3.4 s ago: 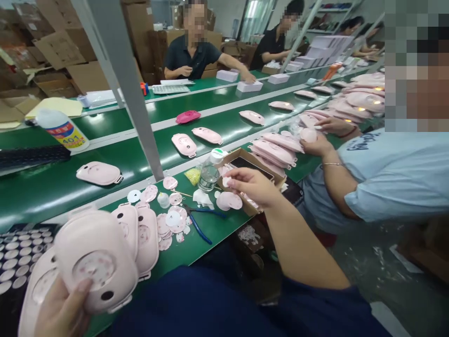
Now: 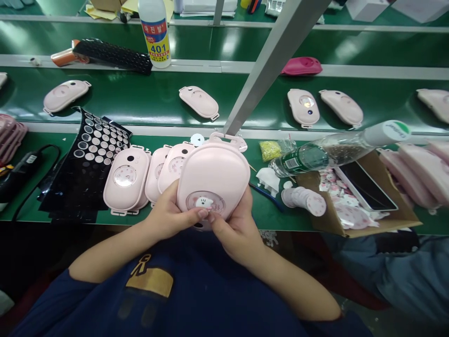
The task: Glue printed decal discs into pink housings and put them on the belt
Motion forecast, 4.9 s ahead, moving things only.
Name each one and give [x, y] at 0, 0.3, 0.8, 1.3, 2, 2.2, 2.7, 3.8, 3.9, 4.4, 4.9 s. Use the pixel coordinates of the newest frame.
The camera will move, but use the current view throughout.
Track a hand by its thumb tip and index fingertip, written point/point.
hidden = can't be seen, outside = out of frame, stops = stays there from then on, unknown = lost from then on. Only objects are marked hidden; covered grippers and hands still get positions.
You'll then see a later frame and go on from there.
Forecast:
pink housing with light: [213, 183] [211, 182] [209, 180] [207, 183] [210, 182] [212, 182] [211, 182] [208, 182] [208, 182] [208, 180] [166, 154]
small white cartoon charm: [204, 202] [202, 198] [200, 198] [215, 191] [216, 193] [216, 194] [212, 195] [207, 197] [206, 198] [212, 197] [162, 153]
left hand: [209, 210]/[200, 185] [206, 207]/[202, 187] [208, 202]/[204, 186] [196, 201]/[207, 173] [208, 226]/[209, 167] [205, 224]/[205, 169] [203, 224]/[203, 173] [200, 210]/[194, 171] [201, 210]/[195, 172] [212, 220]/[201, 176] [147, 141]/[166, 138]
right hand: [206, 210]/[229, 167] [205, 209]/[231, 165] [202, 208]/[227, 165] [211, 203]/[223, 163] [213, 199]/[224, 166] [212, 200]/[225, 166] [208, 202]/[223, 167] [211, 205]/[225, 165] [212, 205]/[225, 166] [211, 203]/[222, 169] [226, 214]/[225, 174]

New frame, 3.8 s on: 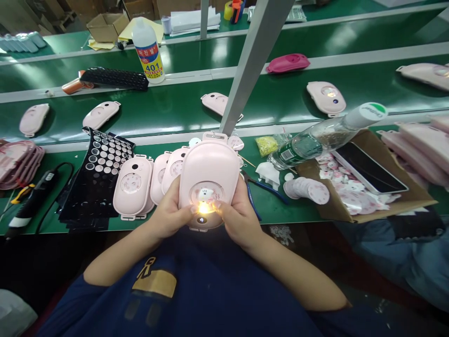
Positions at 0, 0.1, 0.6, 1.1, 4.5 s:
pink housing with light: [209, 182] [209, 182] [209, 179] [169, 158] [204, 104]
small white cartoon charm: [206, 194] [205, 194] [210, 193] [162, 158] hidden
left hand: [199, 205]/[193, 172] [200, 205]/[194, 172] [212, 214]/[199, 175] [148, 149]/[165, 145] unknown
right hand: [210, 200]/[220, 163] [210, 200]/[220, 164] [210, 198]/[219, 167] [224, 206]/[222, 171] unknown

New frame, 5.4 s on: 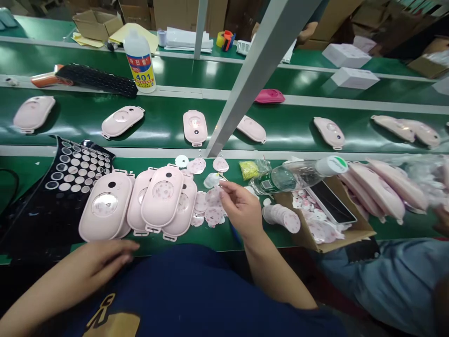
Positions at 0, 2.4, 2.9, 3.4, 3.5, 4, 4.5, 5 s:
printed decal discs: [213, 200] [213, 200] [213, 200] [213, 200] [213, 200] [214, 199] [177, 204] [151, 214]
right hand: [223, 192]/[216, 183] [263, 133]/[263, 126] [293, 118]/[296, 118] [261, 223]/[248, 219] [226, 222]/[219, 216] [219, 209]/[215, 208] [180, 209]/[181, 188] [168, 225]/[153, 216]

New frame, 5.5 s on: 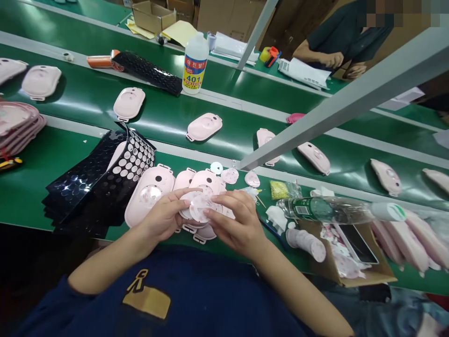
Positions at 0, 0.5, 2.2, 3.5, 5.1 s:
printed decal discs: [199, 206] [176, 195] [167, 197] hidden hidden
left hand: [196, 202]/[200, 191] [178, 191]/[177, 182] [170, 194]/[168, 182] [229, 181]/[227, 166] unknown
right hand: [213, 218]/[204, 214] [204, 166]/[197, 170] [183, 182]/[182, 178] [248, 237]/[240, 234] [256, 256]/[250, 251]

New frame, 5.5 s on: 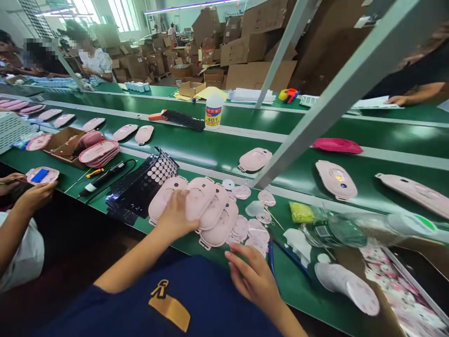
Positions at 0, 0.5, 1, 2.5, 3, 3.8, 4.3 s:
black perforated sticker sheet: [156, 175] [153, 174] [203, 177] [149, 156] [137, 168] [130, 163] [120, 164]
small black round sticker: hidden hidden hidden [259, 211] [215, 222] [209, 218] [213, 223]
left hand: [194, 220]/[187, 192] [146, 183]/[144, 172] [165, 186]/[168, 174] [138, 172]/[124, 153] [137, 182]/[123, 166] [111, 168]/[103, 152] [115, 160]/[112, 149]
right hand: [237, 261]/[225, 255] [233, 255]/[225, 248] [237, 226]/[250, 198] [258, 210]/[258, 215] [217, 220]/[217, 223] [211, 216]/[211, 221] [213, 222]/[213, 226]

